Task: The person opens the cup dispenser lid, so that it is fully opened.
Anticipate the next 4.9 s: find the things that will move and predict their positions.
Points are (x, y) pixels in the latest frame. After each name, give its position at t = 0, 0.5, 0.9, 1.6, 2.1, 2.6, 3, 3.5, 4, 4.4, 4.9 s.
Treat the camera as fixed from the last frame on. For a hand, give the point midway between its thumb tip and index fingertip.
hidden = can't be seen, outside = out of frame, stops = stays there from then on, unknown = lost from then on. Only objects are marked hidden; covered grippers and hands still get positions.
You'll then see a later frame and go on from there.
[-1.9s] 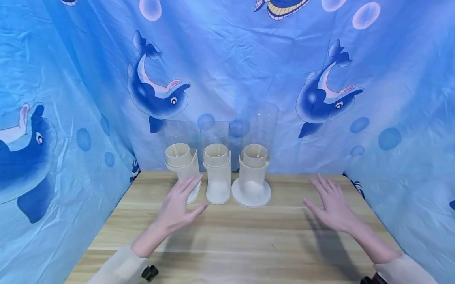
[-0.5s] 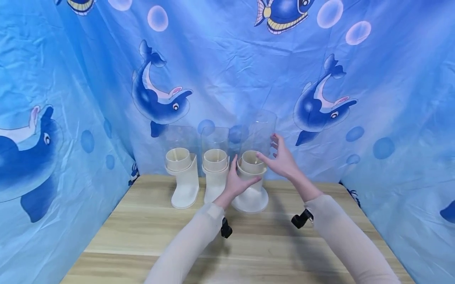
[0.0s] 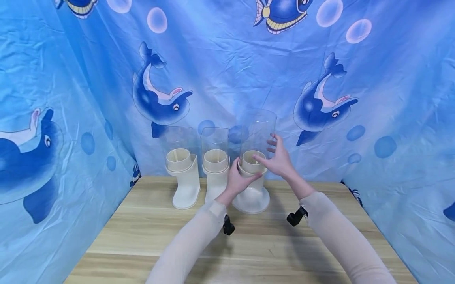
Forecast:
white cup dispenser stand with round base: (252, 183) (254, 187) (260, 196) (254, 219) (254, 224) stops
clear cylindrical dispenser lid: (259, 140) (264, 141) (272, 145) (266, 160) (265, 169) (264, 173) stops
left hand: (246, 165) (250, 167) (256, 179) (245, 197) (244, 205) stops
right hand: (259, 144) (264, 146) (273, 153) (269, 172) (267, 181) (267, 186) (268, 185) (269, 188) (269, 186) (273, 185) (276, 184)

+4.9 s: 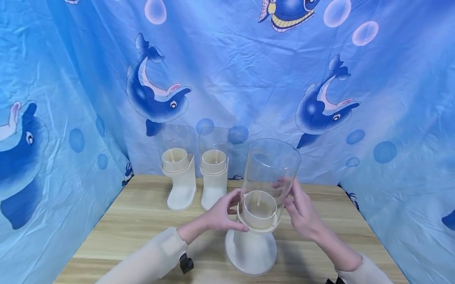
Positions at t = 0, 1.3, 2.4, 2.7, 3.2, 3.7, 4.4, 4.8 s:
right hand: (279, 189) (280, 187) (277, 189) (277, 187) (278, 186) (277, 185) (278, 168) (268, 174)

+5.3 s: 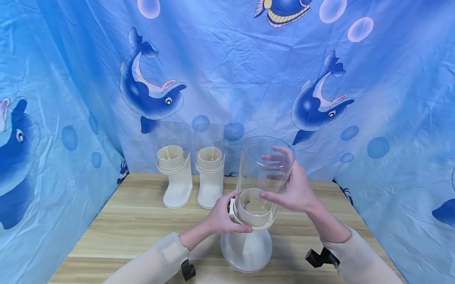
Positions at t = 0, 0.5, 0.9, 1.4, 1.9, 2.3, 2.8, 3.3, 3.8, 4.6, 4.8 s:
clear cylindrical dispenser lid: (264, 178) (266, 179) (266, 179) (266, 176) (272, 168) (298, 149) (300, 157) (292, 171) (289, 177) (286, 183) (286, 183)
right hand: (262, 171) (265, 170) (265, 170) (265, 169) (272, 158) (303, 139) (297, 148) (290, 162) (288, 167) (285, 174) (284, 175)

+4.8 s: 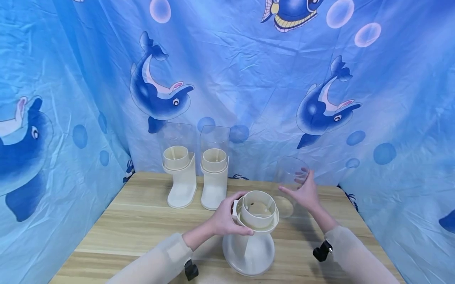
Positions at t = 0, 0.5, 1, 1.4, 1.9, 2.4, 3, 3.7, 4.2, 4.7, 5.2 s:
white cup dispenser stand with round base: (253, 233) (253, 232) (255, 237) (256, 238) (253, 240) (253, 237) (250, 234) (252, 209) (254, 193) (254, 190) (253, 186)
left hand: (249, 215) (248, 213) (245, 218) (242, 219) (238, 222) (236, 216) (236, 215) (237, 191) (238, 177) stops

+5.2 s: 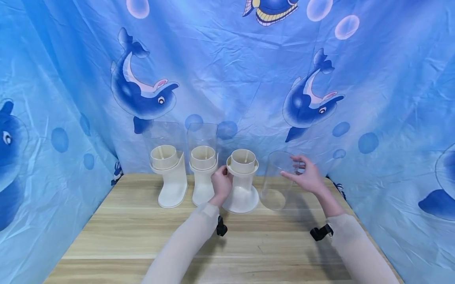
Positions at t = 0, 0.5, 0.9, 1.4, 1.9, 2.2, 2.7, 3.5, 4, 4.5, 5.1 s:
white cup dispenser with oval base and clear cover: (203, 164) (203, 164) (203, 164) (203, 164) (203, 164) (203, 164) (203, 164) (208, 169) (229, 184) (241, 198) (242, 209)
left hand: (228, 170) (227, 170) (216, 184) (192, 182) (189, 160) (192, 153) (192, 148) (196, 151) (214, 170) (228, 186) (229, 198)
right hand: (284, 168) (284, 167) (284, 167) (285, 159) (244, 135) (215, 136) (204, 138) (213, 138) (236, 156) (253, 173) (254, 186)

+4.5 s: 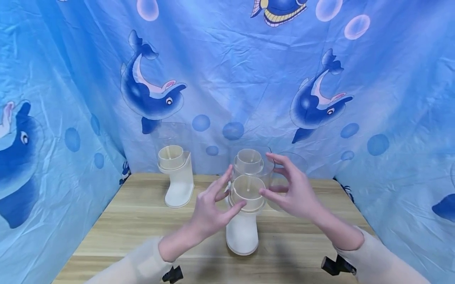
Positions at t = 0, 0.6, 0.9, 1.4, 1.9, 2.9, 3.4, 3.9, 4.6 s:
white cup dispenser with oval base and clear cover: (247, 199) (248, 210) (247, 212) (248, 212) (249, 212) stops
left hand: (234, 186) (235, 199) (232, 202) (229, 195) (234, 183) (238, 191) (236, 193) stops
right hand: (260, 175) (260, 187) (258, 190) (263, 189) (268, 182) (271, 176) stops

